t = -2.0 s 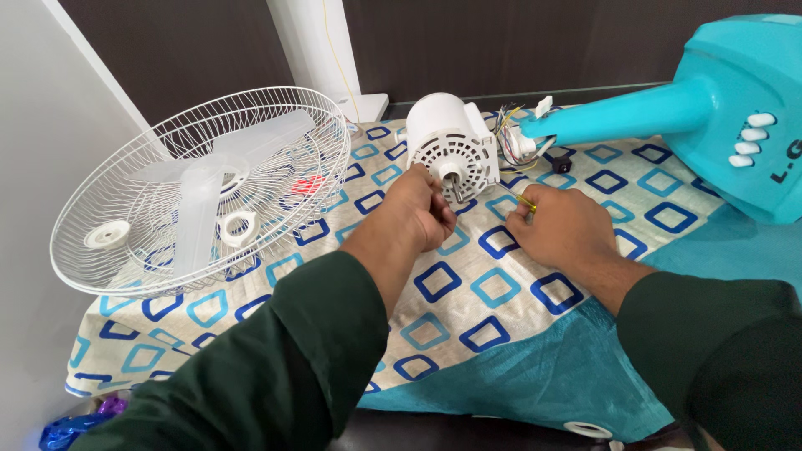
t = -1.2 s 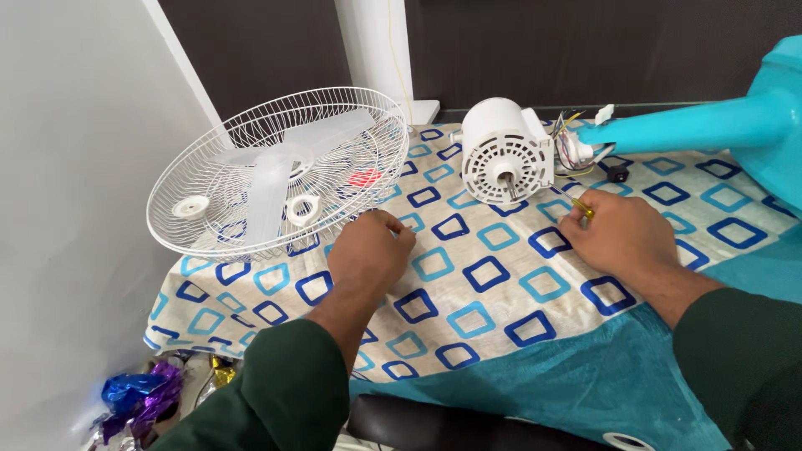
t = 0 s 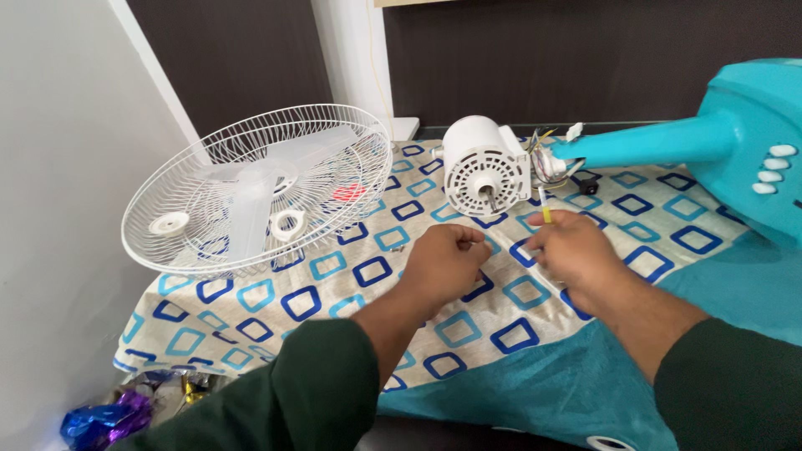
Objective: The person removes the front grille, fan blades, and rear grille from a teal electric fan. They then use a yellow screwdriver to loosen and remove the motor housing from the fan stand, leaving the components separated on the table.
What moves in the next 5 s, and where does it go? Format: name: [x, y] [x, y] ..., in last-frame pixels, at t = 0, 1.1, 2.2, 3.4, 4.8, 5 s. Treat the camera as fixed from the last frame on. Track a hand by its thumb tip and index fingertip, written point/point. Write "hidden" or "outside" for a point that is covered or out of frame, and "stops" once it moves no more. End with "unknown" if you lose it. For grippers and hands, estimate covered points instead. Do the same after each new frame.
yellow screwdriver: [545, 212] [524, 240] [491, 246] [527, 195] [512, 209] [513, 211]
white fan motor housing: [484, 167] [487, 143] [488, 163] [490, 143] [487, 162] [488, 160]
left hand: [486, 251]/[482, 247] [490, 159]/[496, 107] [480, 186]/[491, 136] [453, 158]/[494, 169] [453, 163]/[493, 165] [449, 151]/[506, 162]
right hand: [535, 236]/[525, 222] [514, 236]/[506, 235] [492, 223]/[482, 231] [529, 172]/[503, 184] [515, 192]/[499, 208] [511, 197]/[504, 212]

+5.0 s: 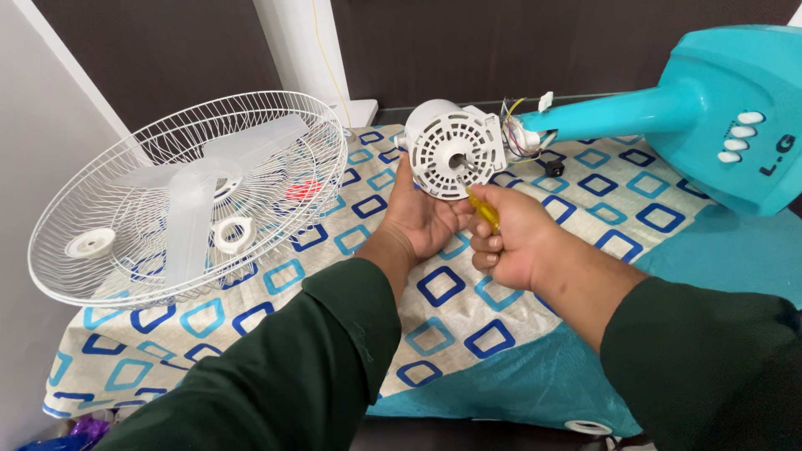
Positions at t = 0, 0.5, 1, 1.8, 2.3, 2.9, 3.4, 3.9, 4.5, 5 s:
yellow screwdriver: [480, 204] [480, 202] [481, 200] [494, 206] [495, 217] [490, 213] [485, 204] [484, 208] [487, 193] [481, 173]
right hand: [477, 189]/[470, 206] [464, 197]/[470, 202] [481, 188]/[471, 208] [467, 190]/[467, 194] [463, 201]/[476, 198] [494, 202]/[470, 218] [493, 189]/[481, 209] [491, 200]/[480, 219] [493, 181]/[484, 197] [493, 182]/[506, 192]

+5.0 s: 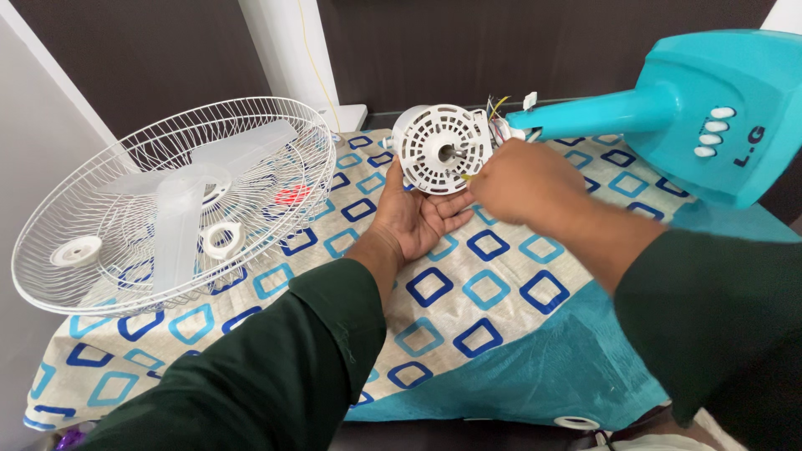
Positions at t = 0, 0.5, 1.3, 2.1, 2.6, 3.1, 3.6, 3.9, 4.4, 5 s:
yellow screwdriver: [469, 178] [466, 187] [465, 193] [468, 201] [471, 199] [469, 208] [461, 207] [463, 207] [475, 192] [475, 184]
left hand: [397, 151]/[461, 165] [403, 151]/[459, 161] [409, 161]/[447, 161] [407, 159]/[449, 158] [410, 158]/[455, 160] [409, 163]/[446, 158] [403, 157]/[449, 158] stops
right hand: [480, 187]/[493, 196] [474, 191]/[478, 209] [467, 206]/[472, 197] [474, 192]/[465, 201] [471, 211]/[486, 214] [473, 197]/[452, 216] [460, 200]/[449, 216] [460, 200]/[449, 218] [466, 174]/[469, 188] [459, 170]/[463, 182]

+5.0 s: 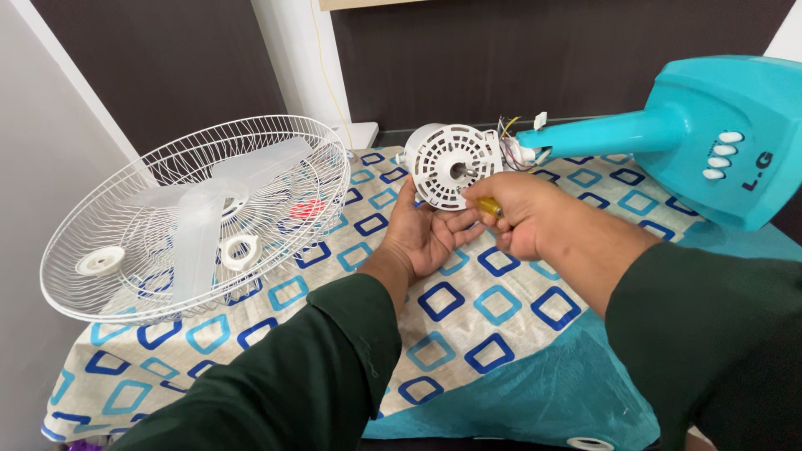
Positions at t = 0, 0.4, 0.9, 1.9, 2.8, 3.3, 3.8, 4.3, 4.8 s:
yellow screwdriver: [484, 203] [486, 217] [478, 216] [482, 206] [477, 216] [482, 218] [484, 218] [480, 217] [458, 220]
left hand: [415, 171]/[467, 177] [414, 165]/[458, 179] [413, 170]/[455, 184] [409, 171]/[454, 186] stops
right hand: [467, 189]/[471, 201] [455, 201]/[462, 212] [473, 202]/[470, 214] [486, 196]/[473, 210] [475, 204]/[464, 217] [465, 197]/[464, 208] [471, 198]/[468, 203] [477, 203]/[461, 209] [449, 195]/[444, 205]

